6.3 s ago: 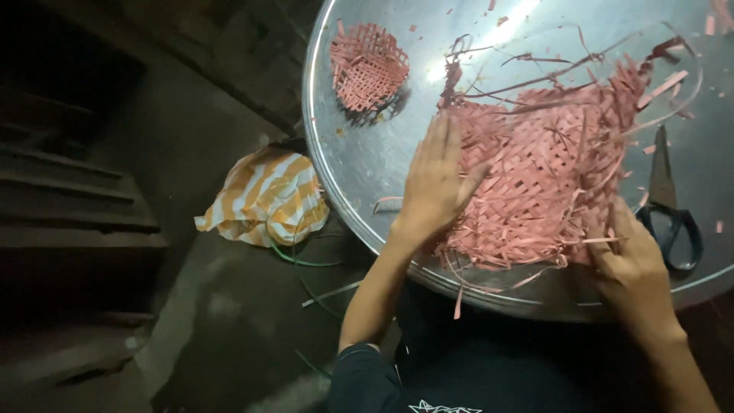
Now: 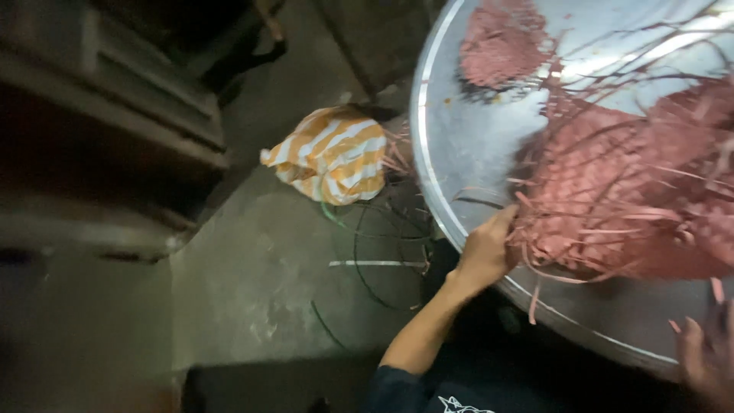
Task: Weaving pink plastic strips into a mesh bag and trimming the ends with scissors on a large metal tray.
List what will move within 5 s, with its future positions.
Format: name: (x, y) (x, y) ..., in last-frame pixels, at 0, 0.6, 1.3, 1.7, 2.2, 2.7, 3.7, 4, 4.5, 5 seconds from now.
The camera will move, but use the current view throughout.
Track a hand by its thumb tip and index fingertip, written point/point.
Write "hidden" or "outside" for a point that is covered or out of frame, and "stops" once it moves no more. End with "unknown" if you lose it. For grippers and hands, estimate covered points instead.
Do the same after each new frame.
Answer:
large pink woven bag: (625, 189) (651, 184) (732, 69) (719, 61) outside stops
flat pink plastic strip: hidden (733, 281) (733, 281) (733, 281) (733, 281) (713, 280) outside outside (687, 286) (634, 268)
bunch of thin curly pink strips: (532, 281) (532, 281) (532, 281) (532, 281) (532, 281) (553, 231) (555, 143) stops
left hand: (530, 240)/(524, 206) (531, 244)/(517, 207) (586, 107)/(598, 63) (598, 96)/(597, 49) (562, 234)/(568, 189) (543, 236)/(555, 195) (587, 225)/(601, 195) (553, 260)/(560, 251) (673, 277)/(675, 282) (620, 248)/(622, 250)
right hand: (684, 321)/(711, 286) (685, 327)/(733, 307) outside outside (701, 304)/outside (696, 302)/(704, 309) outside (727, 322)/(724, 315) (645, 315)/(634, 307) outside

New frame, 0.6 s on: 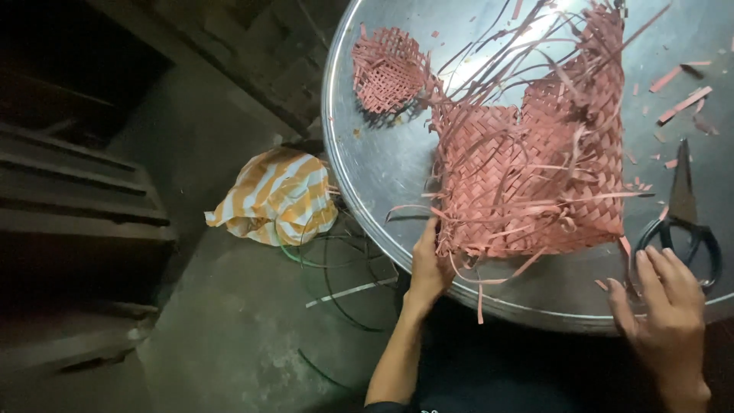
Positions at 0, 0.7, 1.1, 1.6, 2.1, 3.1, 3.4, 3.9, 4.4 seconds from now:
large pink woven bag: (530, 172) (566, 53) (558, 46) (624, 30) stops
flat pink plastic strip: (626, 250) (626, 250) (626, 250) (626, 250) (619, 232) (670, 256) (656, 251) (588, 253) (547, 246)
bunch of thin curly pink strips: (473, 281) (473, 281) (473, 281) (473, 281) (480, 226) (458, 144) stops
left hand: (464, 244)/(443, 212) (474, 104)/(470, 66) (483, 92)/(467, 52) (488, 226)/(479, 185) (476, 230)/(473, 190) (499, 217)/(501, 188) (478, 259)/(481, 249) (579, 245)/(583, 249) (536, 227)/(539, 228)
right hand: (611, 281)/(639, 254) (659, 294)/(691, 273) (676, 310)/(711, 287) (619, 254)/(647, 233) (617, 253)/(625, 257) (665, 279)/(669, 275) (642, 266)/(639, 259) (575, 281)/(565, 275) (659, 260)/(697, 257)

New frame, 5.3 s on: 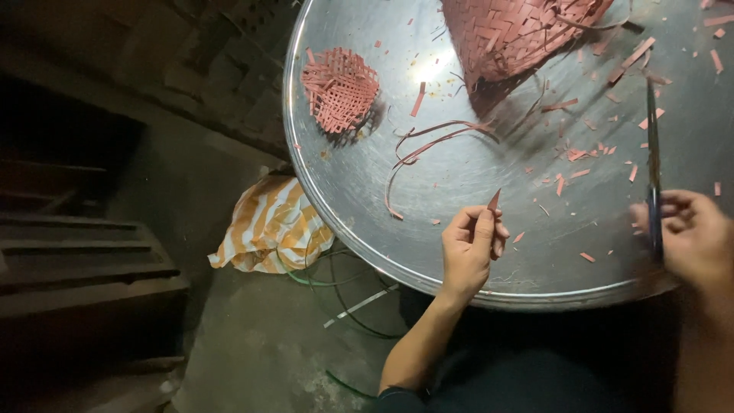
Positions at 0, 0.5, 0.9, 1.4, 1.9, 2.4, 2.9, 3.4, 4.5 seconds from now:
black-handled scissors: (654, 184) (569, 248) (553, 247) (550, 247) (557, 245) (568, 239) (655, 228) (616, 214) (552, 248)
flat pink plastic strip: (492, 216) (522, 205) (545, 208) (542, 206) (516, 207) (512, 220) (547, 237) (561, 247) (537, 219)
left hand: (489, 212)/(499, 217) (519, 205)/(527, 215) (538, 213)/(540, 226) (539, 211)/(543, 225) (514, 205)/(528, 214) (495, 200)/(497, 194) (497, 215)/(500, 214) (548, 252)/(548, 241) (538, 236)/(541, 238)
right hand: (636, 208)/(659, 197) (575, 290)/(542, 259) (545, 289)/(538, 244) (544, 287)/(540, 262) (553, 286)/(542, 257) (539, 281)/(546, 261) (581, 252)/(586, 247) (565, 252)/(572, 241) (555, 288)/(535, 259)

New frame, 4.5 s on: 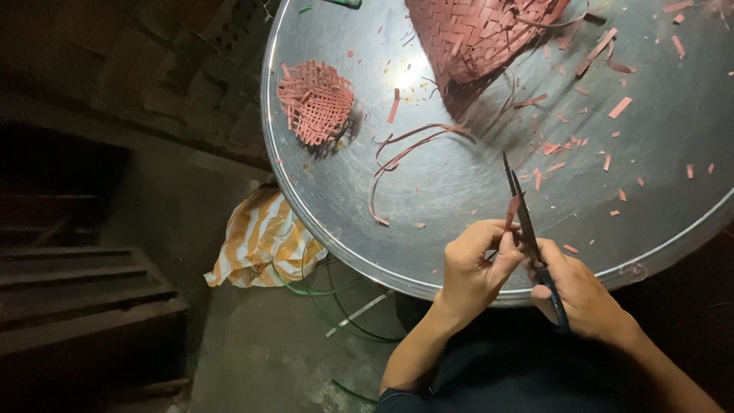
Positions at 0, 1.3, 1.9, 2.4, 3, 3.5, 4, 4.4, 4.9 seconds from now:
black-handled scissors: (531, 244) (556, 230) (545, 234) (543, 239) (536, 248) (530, 253) stops
flat pink plastic strip: (510, 218) (476, 204) (464, 201) (479, 208) (485, 210) (505, 218) stops
left hand: (512, 235)/(516, 236) (476, 215)/(484, 222) (455, 203)/(481, 206) (473, 213)/(475, 216) (483, 217)/(484, 221) (501, 233)/(505, 226) (503, 239)/(508, 238) stops
right hand: (536, 284)/(517, 255) (550, 265)/(544, 258) (540, 271)/(537, 257) (540, 278)/(536, 258) (536, 289)/(529, 256) (533, 295)/(523, 265) (539, 296)/(522, 268) (538, 300)/(521, 264) (540, 296)/(528, 280)

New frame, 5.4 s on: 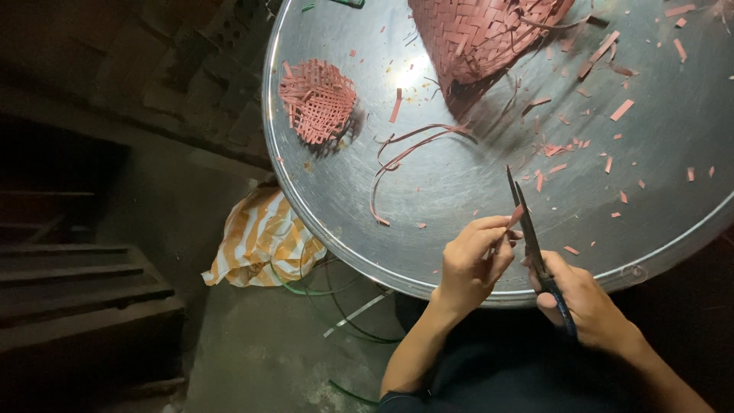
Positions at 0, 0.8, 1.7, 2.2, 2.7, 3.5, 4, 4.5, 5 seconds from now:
black-handled scissors: (534, 252) (586, 204) (593, 194) stops
flat pink plastic strip: (515, 218) (464, 224) (523, 244) (501, 253) (511, 249) (516, 238) (519, 241) (521, 244) (520, 261)
left hand: (509, 238)/(508, 235) (455, 203)/(466, 191) (492, 225)/(493, 223) (455, 249)/(455, 249) (459, 261)/(457, 255) (463, 260)/(461, 252) (469, 262)/(468, 252) (478, 269)/(475, 258) (488, 274)/(490, 269)
right hand: (543, 297)/(526, 272) (576, 235)/(612, 227) (544, 271)/(531, 260) (551, 271)/(544, 264) (561, 250)/(555, 247) (572, 239)/(570, 235) (568, 243)/(567, 238) (570, 245)/(565, 240) (559, 269)/(552, 255)

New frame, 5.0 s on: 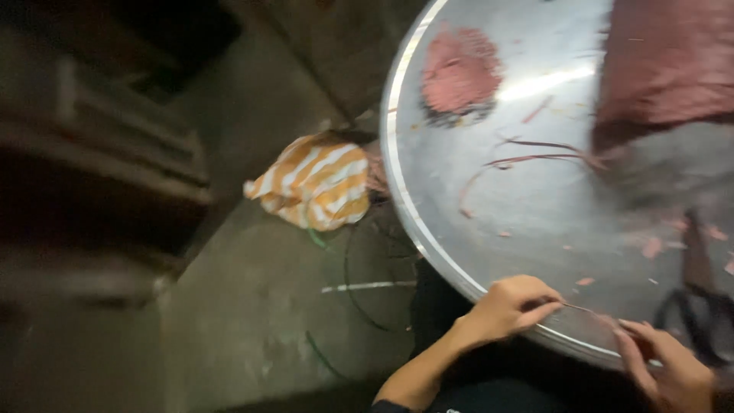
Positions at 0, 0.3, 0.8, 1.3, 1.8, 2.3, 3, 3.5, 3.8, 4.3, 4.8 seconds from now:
flat pink plastic strip: (591, 312) (592, 312) (591, 307) (586, 302) (588, 302) (593, 308) (628, 324) (597, 312) (589, 305) stops
left hand: (560, 307)/(562, 304) (564, 304)/(563, 303) (563, 299)/(564, 298) (559, 294)/(561, 290) (559, 295)/(563, 293) (564, 300)/(567, 299) (603, 318)/(603, 315) (572, 305)/(572, 303) (561, 300)/(560, 299) (559, 295)/(559, 294) (562, 296)/(564, 292)
right hand: (621, 340)/(620, 324) (621, 342)/(622, 328) (617, 339)/(620, 322) (609, 333)/(611, 316) (610, 332)/(612, 316) (616, 337)/(616, 322) (645, 356)/(650, 334) (619, 342)/(624, 325) (610, 334)/(617, 321) (605, 330)/(613, 314) (612, 331)/(614, 316)

